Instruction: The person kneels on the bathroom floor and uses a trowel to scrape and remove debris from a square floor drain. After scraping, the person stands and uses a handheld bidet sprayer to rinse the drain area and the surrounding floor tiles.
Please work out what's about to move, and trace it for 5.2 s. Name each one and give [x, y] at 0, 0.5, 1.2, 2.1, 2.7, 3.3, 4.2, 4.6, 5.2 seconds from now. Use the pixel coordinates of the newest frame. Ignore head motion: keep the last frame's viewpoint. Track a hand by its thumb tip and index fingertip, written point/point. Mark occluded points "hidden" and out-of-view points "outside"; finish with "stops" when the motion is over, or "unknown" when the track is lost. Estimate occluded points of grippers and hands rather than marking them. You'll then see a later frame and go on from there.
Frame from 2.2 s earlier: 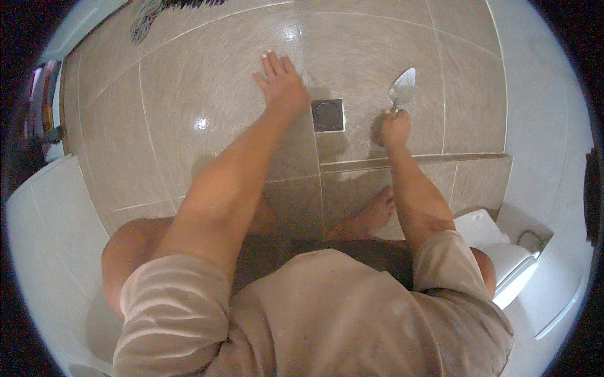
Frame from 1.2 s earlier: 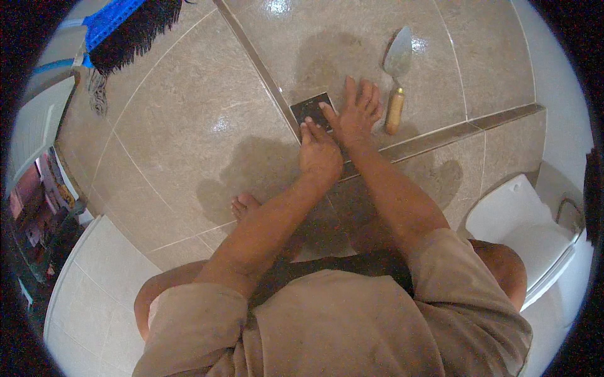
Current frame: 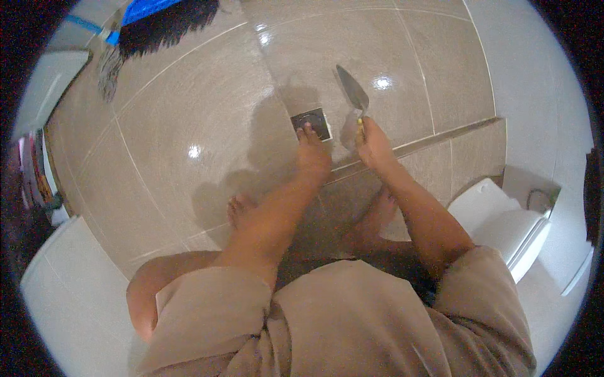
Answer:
metal trowel with wooden handle: [360, 106] [362, 122] [347, 113] [339, 124] [332, 120] [368, 111] [352, 130] [348, 142] [331, 139]
left hand: [323, 155]/[317, 140] [325, 141]/[323, 134] [300, 116]/[297, 112] [302, 127]/[297, 119] [302, 123]/[297, 118] [330, 155]/[319, 137] [334, 148]/[322, 131] [340, 149]/[327, 124] [333, 131]/[333, 123]
right hand: [357, 128]/[363, 121] [359, 143]/[369, 140] [316, 134]/[340, 131] [314, 142]/[343, 132] [315, 134]/[338, 129] [359, 125]/[366, 127] [355, 143]/[359, 142] [353, 159]/[357, 156] [326, 164]/[334, 167]

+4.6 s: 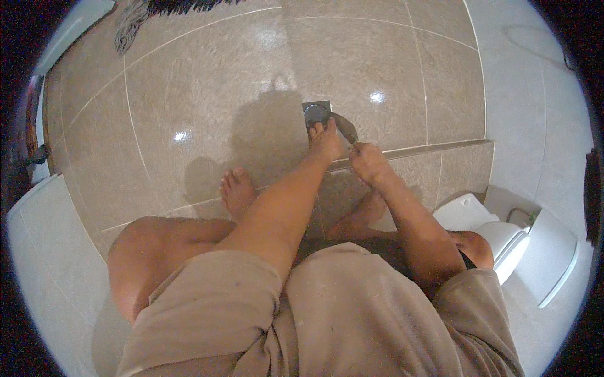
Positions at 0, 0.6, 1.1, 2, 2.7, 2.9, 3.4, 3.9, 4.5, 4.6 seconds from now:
metal trowel with wooden handle: [350, 136] [338, 128] [341, 129] [351, 140] [344, 130] [347, 127] [348, 140] [341, 130] [353, 148] [350, 144]
left hand: [338, 144]/[328, 119] [333, 128]/[333, 121] [337, 135]/[338, 128] [333, 138]/[336, 141] [333, 131]/[334, 133] [331, 131]/[334, 133] [336, 139]/[336, 139] [334, 135]/[337, 138] [338, 143]/[339, 146] [334, 141]/[333, 145]
right hand: [352, 152]/[355, 151] [329, 152]/[335, 156] [333, 151]/[338, 151] [366, 156]/[368, 151] [362, 146]/[363, 144] [362, 144]/[364, 142] [368, 164]/[362, 150] [360, 151]/[352, 139] [371, 173]/[367, 157] [367, 168]/[363, 155]

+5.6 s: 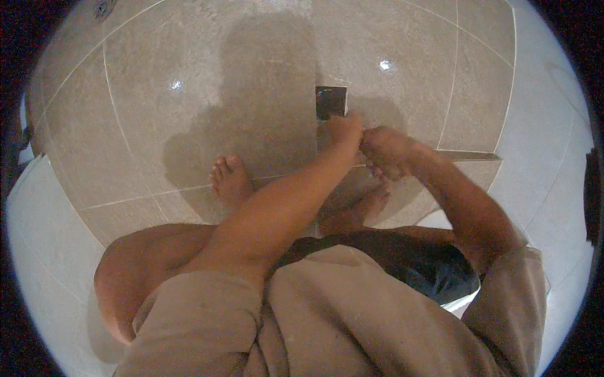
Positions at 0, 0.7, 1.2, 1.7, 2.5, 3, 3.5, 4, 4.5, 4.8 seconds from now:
metal trowel with wooden handle: [362, 133] [350, 115] [343, 100] [378, 111] [393, 100] [379, 124] [339, 129] [366, 156] [351, 125] [362, 106]
left hand: [352, 114]/[350, 125] [350, 122]/[344, 121] [354, 108]/[347, 107] [369, 97]/[366, 102] [352, 105]/[342, 105] [334, 137]/[320, 113] [256, 148]/[242, 134] [313, 150]/[297, 130] [329, 140]/[316, 112] [322, 136]/[309, 108]
right hand: [361, 145]/[362, 153] [354, 155]/[357, 143] [353, 140]/[352, 136] [377, 133]/[382, 141] [381, 111]/[378, 115] [341, 113]/[341, 96] [320, 118]/[323, 107] [335, 132]/[338, 123] [323, 113]/[320, 103] [322, 100]/[318, 90]

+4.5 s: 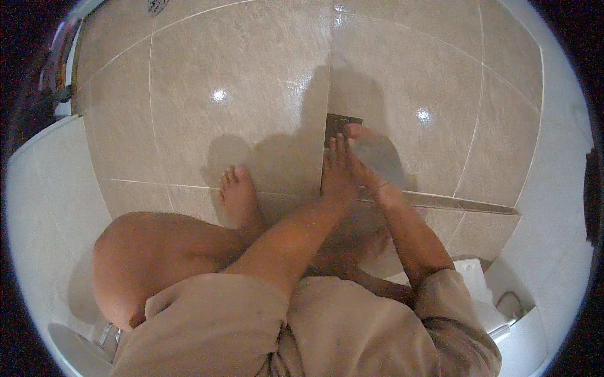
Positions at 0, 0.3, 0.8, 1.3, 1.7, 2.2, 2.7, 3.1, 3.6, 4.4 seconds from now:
metal trowel with wooden handle: [376, 155] [384, 133] [393, 130] [368, 142] [371, 130] [418, 126] [420, 140] stops
left hand: [355, 172]/[347, 142] [349, 167]/[342, 137] [351, 167]/[345, 138] [355, 168]/[348, 139] [350, 170]/[344, 142] [353, 152]/[345, 127] [336, 151]/[336, 128] [329, 160]/[329, 141] [339, 129]/[336, 121] [338, 140]/[334, 137]
right hand: [353, 140]/[351, 131] [353, 127]/[351, 118] [358, 119]/[358, 108] [352, 131]/[352, 124] [352, 125]/[355, 121] [410, 131]/[415, 139] [353, 133]/[378, 113] [346, 128]/[380, 110] [348, 135]/[381, 110] [340, 139]/[378, 125]

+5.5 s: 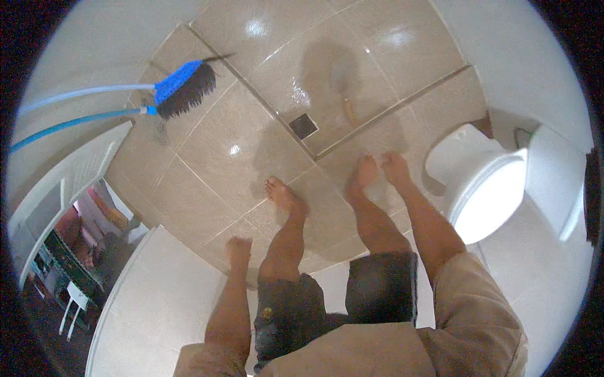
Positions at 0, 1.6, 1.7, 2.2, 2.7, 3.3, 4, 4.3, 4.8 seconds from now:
white handheld bidet sprayer: hidden [488, 300] [488, 307] [496, 313] [537, 316] [545, 277] [514, 272] [516, 271] [547, 275]
left hand: [250, 239]/[247, 243] [274, 322]/[262, 302] [286, 322]/[271, 300] [274, 313]/[265, 297] [296, 308]/[284, 290] [282, 321]/[273, 310] [298, 327]/[287, 312] [294, 324]/[284, 312] [300, 325]/[291, 313]
right hand: [381, 162]/[383, 155] [493, 295]/[488, 295] [493, 300]/[488, 301] [499, 308]/[490, 313] [539, 314]/[541, 307] [539, 290]/[545, 265] [509, 285]/[511, 267] [511, 284]/[514, 264] [543, 287]/[546, 265]

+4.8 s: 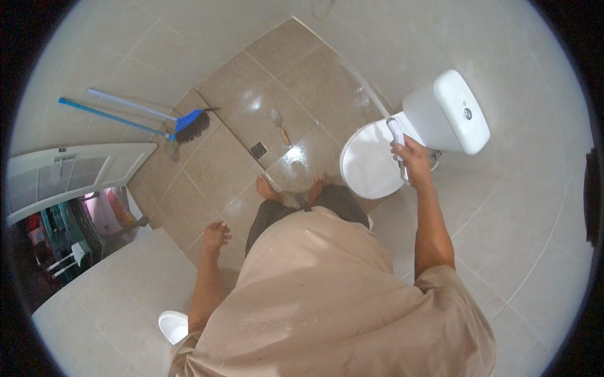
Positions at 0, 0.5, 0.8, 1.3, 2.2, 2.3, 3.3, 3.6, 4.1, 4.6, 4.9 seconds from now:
white handheld bidet sprayer: [397, 138] [422, 128] [425, 126] [417, 125] [425, 118] [428, 116] [420, 129] [419, 130] [413, 128] [407, 133] [403, 138]
left hand: [226, 223]/[225, 223] [223, 224]/[224, 224] [224, 221]/[225, 222] [229, 224]/[230, 224] [225, 218]/[226, 218] [225, 217]/[225, 217] [229, 217]/[230, 217] [230, 219]/[231, 219] [232, 220]/[232, 220] [243, 220]/[243, 220] [253, 217]/[252, 217]
right hand: [395, 145]/[395, 135] [421, 138]/[415, 130] [425, 137]/[418, 129] [420, 133]/[411, 127] [423, 131]/[419, 119] [424, 129]/[422, 119] [423, 137]/[414, 129] [423, 138]/[412, 131] [415, 137]/[407, 130] [411, 141]/[402, 136] [408, 142]/[401, 141]

